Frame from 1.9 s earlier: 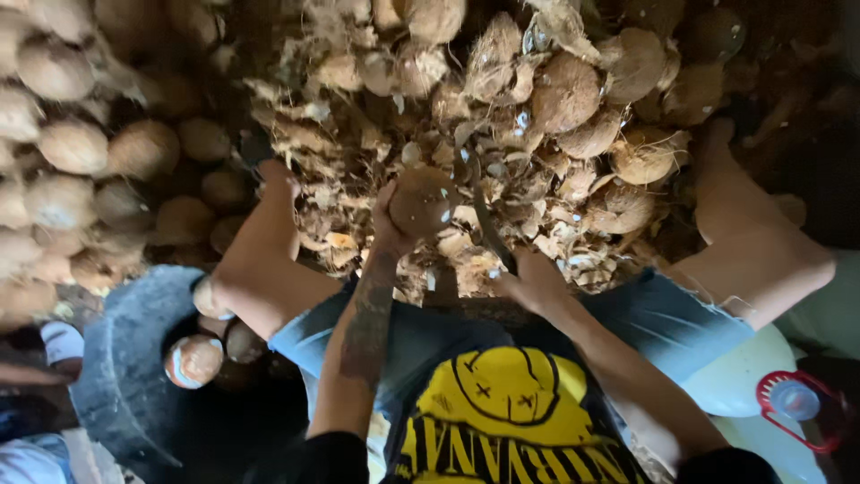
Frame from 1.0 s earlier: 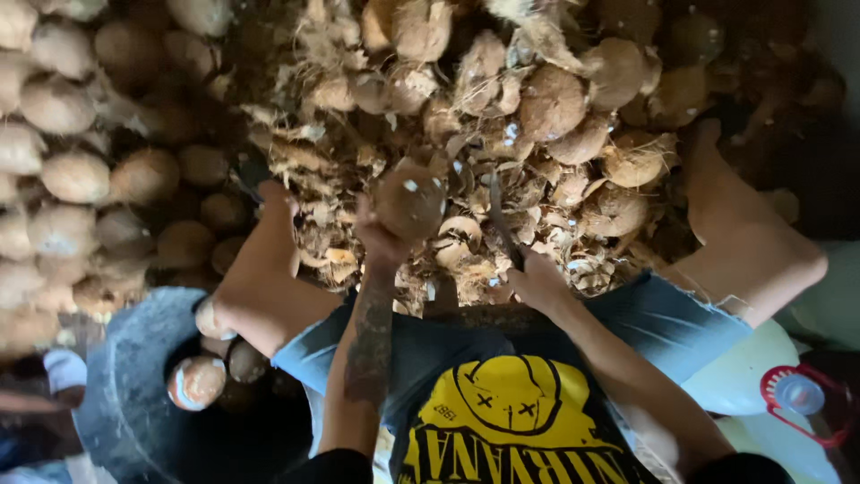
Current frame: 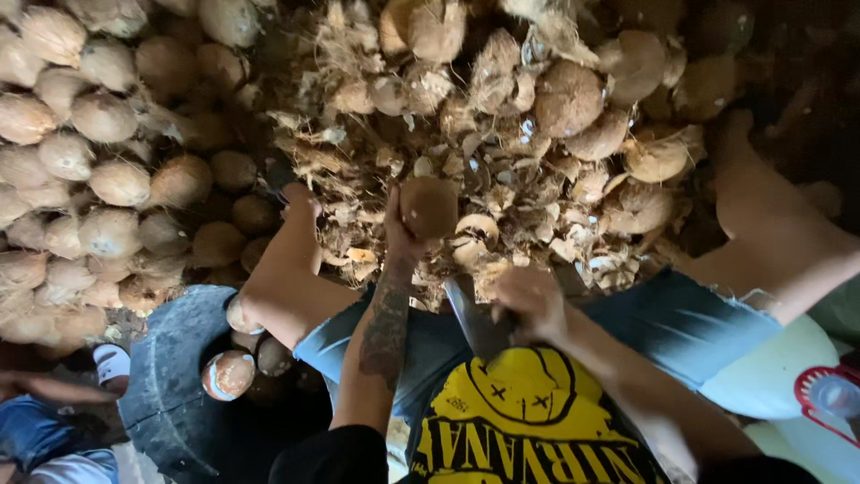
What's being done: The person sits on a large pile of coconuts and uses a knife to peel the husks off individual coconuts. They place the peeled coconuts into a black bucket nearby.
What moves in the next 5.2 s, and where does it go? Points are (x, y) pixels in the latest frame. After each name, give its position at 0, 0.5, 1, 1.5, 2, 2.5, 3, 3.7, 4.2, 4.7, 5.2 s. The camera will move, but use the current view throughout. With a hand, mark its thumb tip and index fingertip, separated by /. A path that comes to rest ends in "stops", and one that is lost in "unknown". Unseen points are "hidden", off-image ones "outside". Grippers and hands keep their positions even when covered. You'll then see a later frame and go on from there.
curved dark knife: (474, 323) (493, 253) (495, 254) (494, 228) (473, 254) (464, 259) (521, 122) (529, 17) (539, 43) stops
brown coconut with white nicks: (429, 208) (430, 211) (438, 215) (434, 208) (432, 206) (437, 206) (430, 201) (425, 192) (221, 193) (174, 376) (298, 387)
left hand: (396, 194)/(420, 193) (392, 199)/(422, 193) (402, 205)/(429, 198) (399, 196)/(424, 188) (413, 196)/(429, 198) (414, 194)/(428, 196) (400, 198)/(421, 190) (406, 188)/(411, 177) (168, 213)/(185, 179) (140, 400)/(163, 377) (264, 399)/(287, 390)
right hand: (491, 319)/(493, 303) (504, 324)/(511, 300) (492, 305)/(493, 289) (501, 292)/(511, 290) (483, 300)/(503, 298) (495, 308)/(495, 276) (510, 196)/(526, 181) (545, 72)/(564, 42) (267, 174)/(249, 136) (190, 347)/(184, 335) (313, 365)/(319, 369)

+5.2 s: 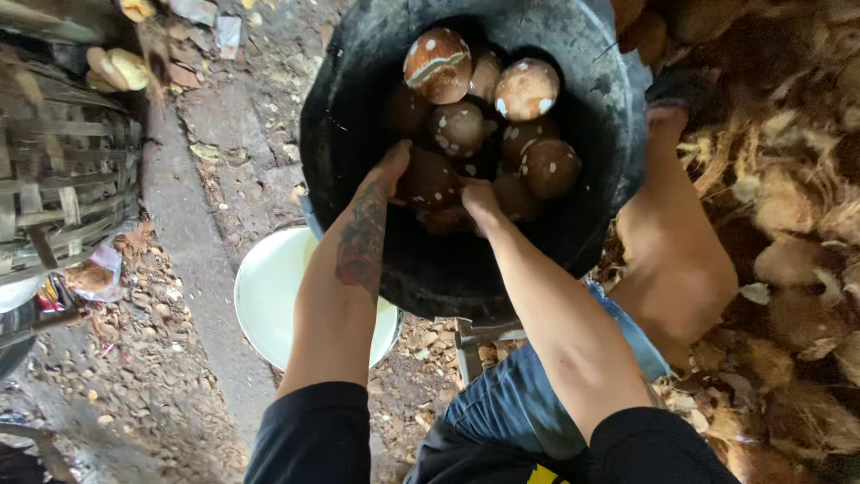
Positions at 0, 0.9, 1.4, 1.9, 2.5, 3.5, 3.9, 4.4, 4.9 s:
curved dark knife: (853, 483) (853, 483) (853, 483) outside (849, 449) outside outside (683, 457) (673, 451)
fibrous brown coconut: outside outside outside outside outside (752, 442) (697, 361) (671, 355) (671, 354)
left hand: (419, 148)/(416, 156) (375, 79)/(393, 114) (773, 48)/(723, 104) (837, 313)/(810, 282) outside (787, 424)/(776, 446) (730, 338)/(715, 351) (711, 345)/(682, 341) (704, 345)/(678, 339)
right hand: (453, 190)/(441, 191) (573, 124)/(556, 116) outside outside (774, 460)/(788, 468) outside outside outside outside

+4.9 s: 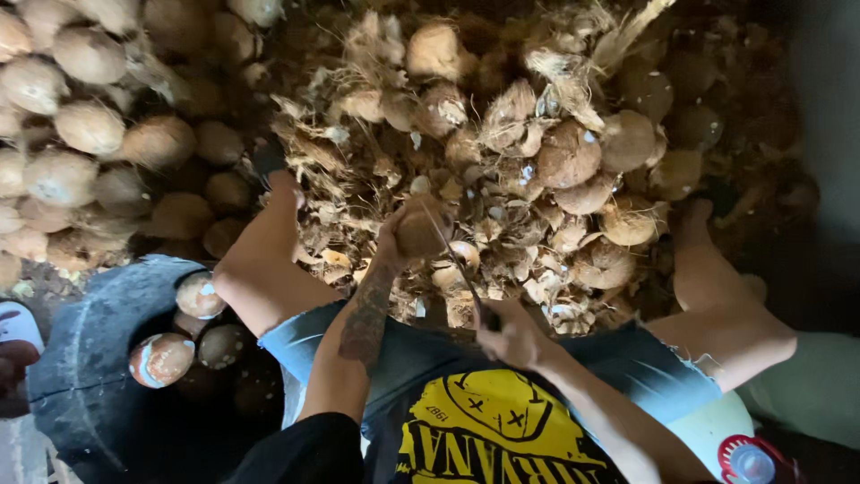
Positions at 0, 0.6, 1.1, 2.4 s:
curved dark knife: (460, 266) (478, 251) (486, 246) (544, 265)
left hand: (406, 207)/(418, 214) (414, 203)/(434, 208) (396, 201)/(422, 201) (387, 200)/(419, 203)
right hand: (478, 339)/(488, 353) (474, 326)/(483, 343) (484, 325)/(494, 333) (503, 322)/(505, 323)

